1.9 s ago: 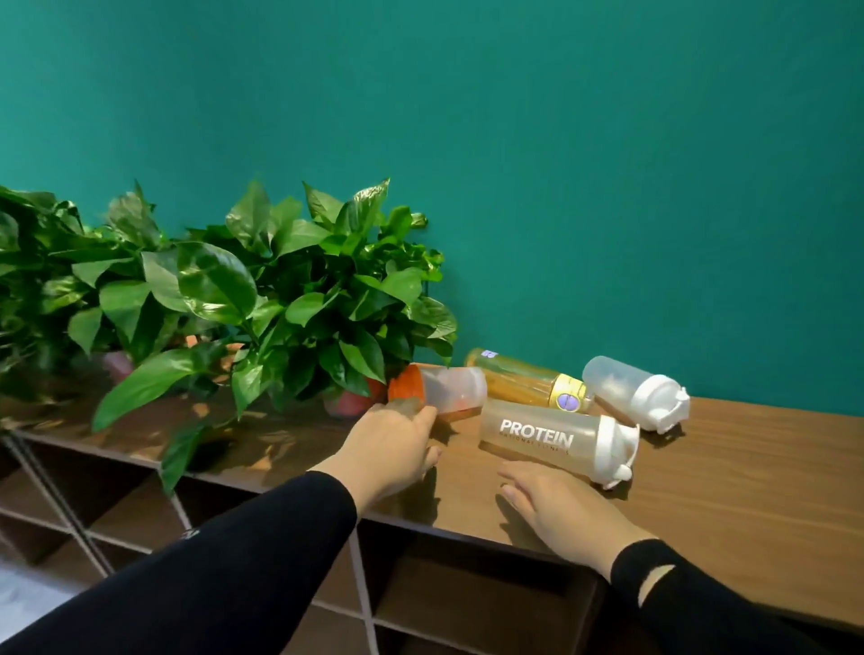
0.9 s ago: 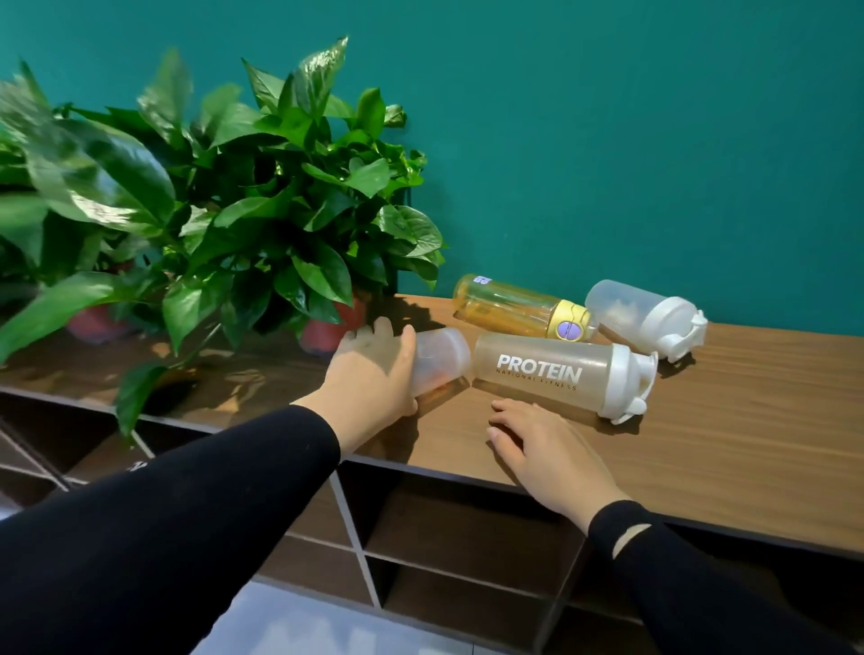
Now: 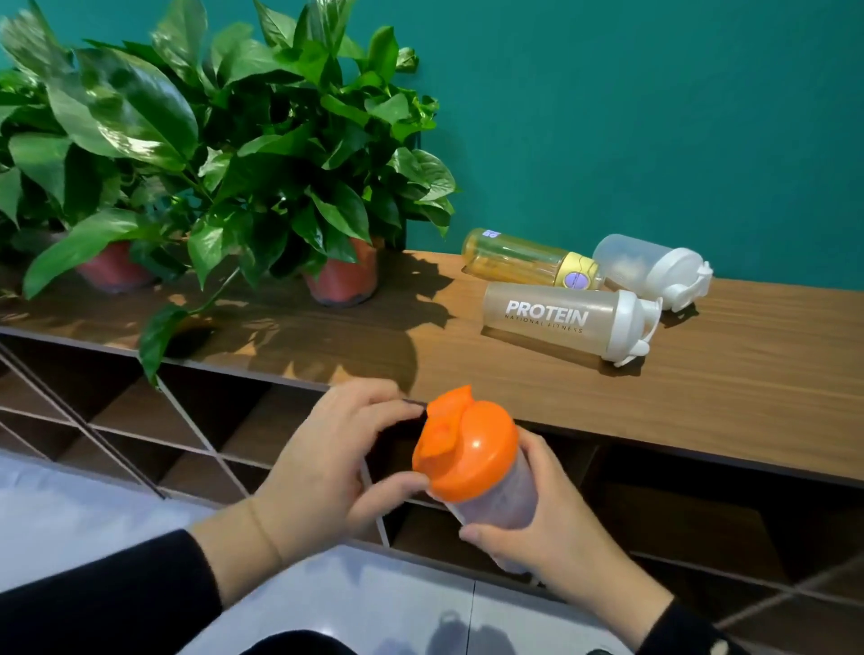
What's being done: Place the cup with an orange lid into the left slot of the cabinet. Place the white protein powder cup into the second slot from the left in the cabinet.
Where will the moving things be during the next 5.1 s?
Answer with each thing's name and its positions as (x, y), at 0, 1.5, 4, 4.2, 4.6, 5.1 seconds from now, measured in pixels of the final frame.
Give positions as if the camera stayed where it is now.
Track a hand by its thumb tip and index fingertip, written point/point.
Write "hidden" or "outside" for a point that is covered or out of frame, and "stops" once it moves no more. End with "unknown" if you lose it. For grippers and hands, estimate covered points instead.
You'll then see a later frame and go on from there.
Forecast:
shaker cup with orange lid: (483, 473) (421, 441) (431, 447) stops
white PROTEIN shaker cup: (570, 320) (570, 320) (512, 457) (512, 459) (529, 460) (529, 460)
left hand: (435, 476)/(429, 410) (401, 426)/(413, 448) unknown
right hand: (456, 540)/(489, 425) (446, 478)/(447, 479) (493, 464)/(520, 475) (497, 477)/(525, 472) (616, 427)/(605, 446) (624, 363)/(626, 337)

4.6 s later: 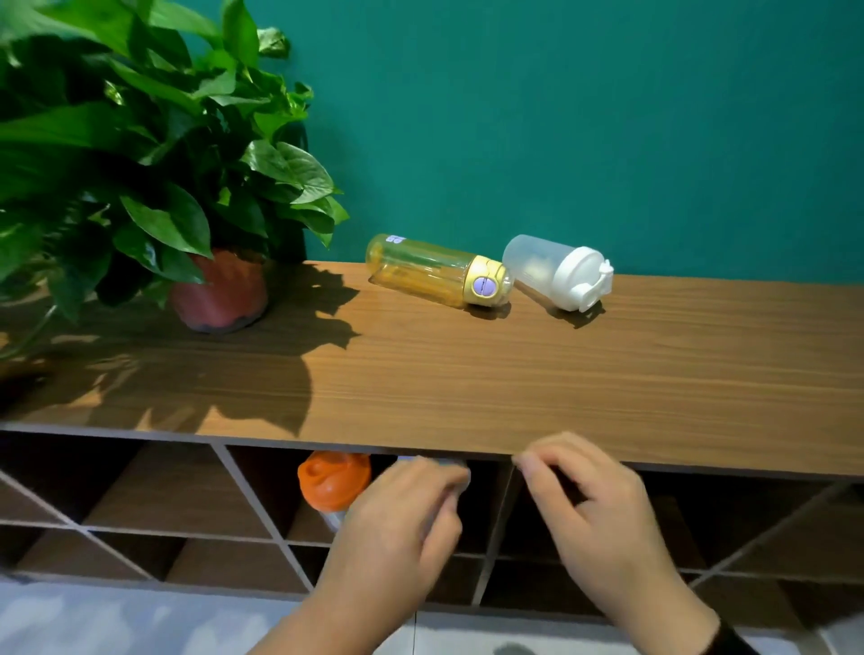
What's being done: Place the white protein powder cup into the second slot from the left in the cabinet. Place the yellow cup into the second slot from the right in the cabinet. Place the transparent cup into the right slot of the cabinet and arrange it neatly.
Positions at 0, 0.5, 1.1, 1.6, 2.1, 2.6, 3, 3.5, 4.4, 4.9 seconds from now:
yellow bottle with purple button: (439, 271) (442, 268) (439, 278) (771, 403) (627, 540) (577, 498) (578, 505) stops
transparent shaker cup with white lid: (558, 273) (558, 273) (558, 273) (558, 273) (558, 273) (558, 273) (558, 273) (558, 273) (606, 273) outside
left hand: (452, 502)/(468, 480) (469, 310)/(470, 238) (468, 312)/(471, 255) (824, 519)/(750, 348) (646, 580)/(631, 510) (583, 526)/(565, 491) (570, 524)/(551, 502) (551, 346)/(547, 319) (540, 317)/(511, 260) (855, 552)/(811, 387)
right hand: (523, 454)/(514, 477) (534, 373)/(537, 343) (545, 373)/(546, 356) outside/(755, 415) (589, 569)/(627, 518) (561, 506)/(597, 480) (582, 520)/(602, 520) (606, 359)/(625, 332) (611, 288)/(673, 255) outside

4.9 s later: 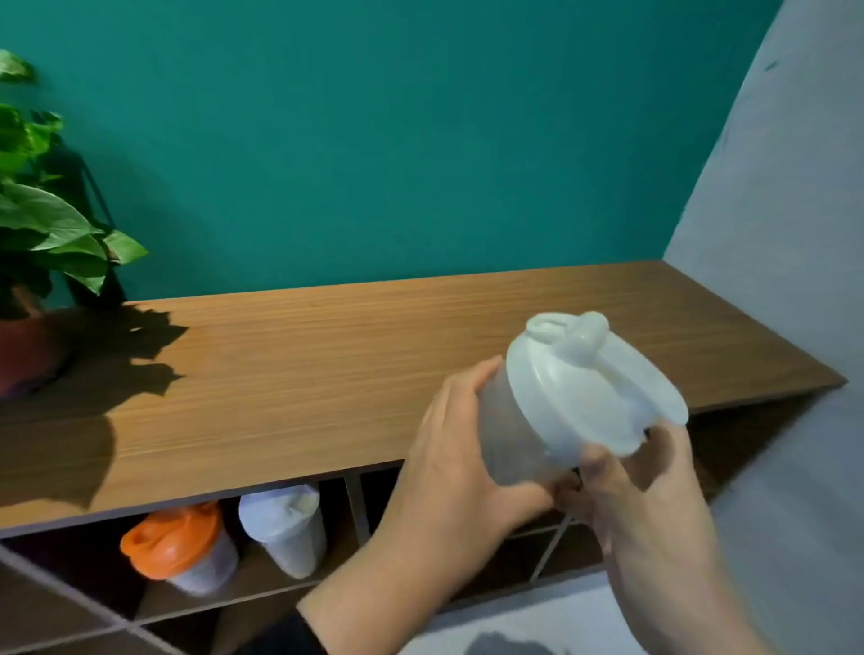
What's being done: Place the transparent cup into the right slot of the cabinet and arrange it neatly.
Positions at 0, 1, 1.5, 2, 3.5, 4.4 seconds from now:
transparent shaker cup with white lid: (567, 402) (522, 478) (520, 481) (519, 481) (525, 486) (525, 486)
left hand: (561, 494)/(516, 366) (523, 472)/(513, 473) (504, 484)/(503, 492) (510, 471)/(513, 483) (420, 533)/(392, 486) (282, 596)/(286, 581)
right hand: (593, 490)/(610, 358) (519, 489)/(547, 462) (519, 485)/(549, 463) (523, 498)/(540, 485) (440, 526)/(433, 527) (313, 599)/(315, 576)

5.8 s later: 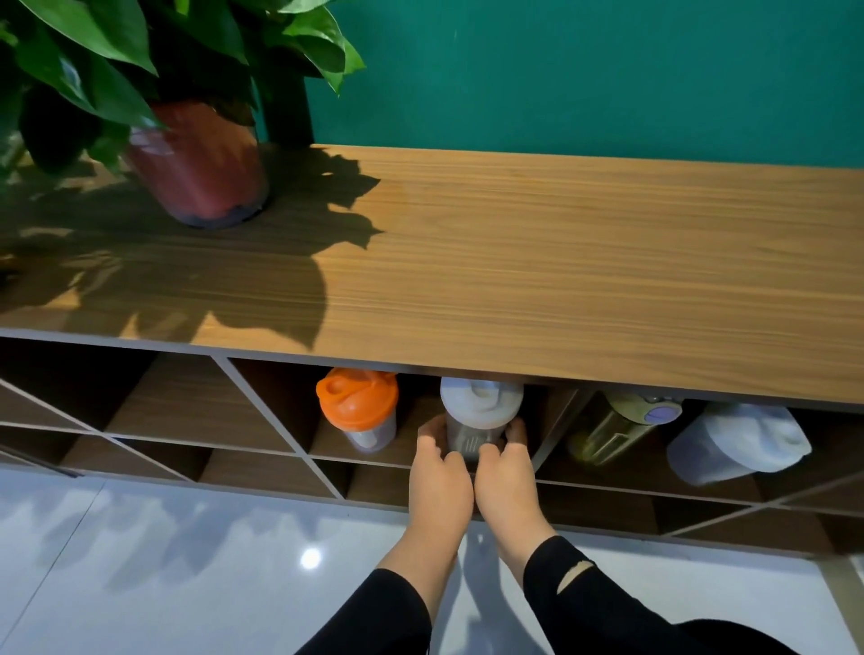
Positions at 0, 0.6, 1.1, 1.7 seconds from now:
left hand: (450, 453)/(444, 422) (340, 458)/(316, 436) (329, 448)/(320, 418) (361, 466)/(376, 461)
right hand: (484, 449)/(504, 409) (413, 463)/(414, 428) (385, 423)/(403, 390) (386, 444)/(376, 436)

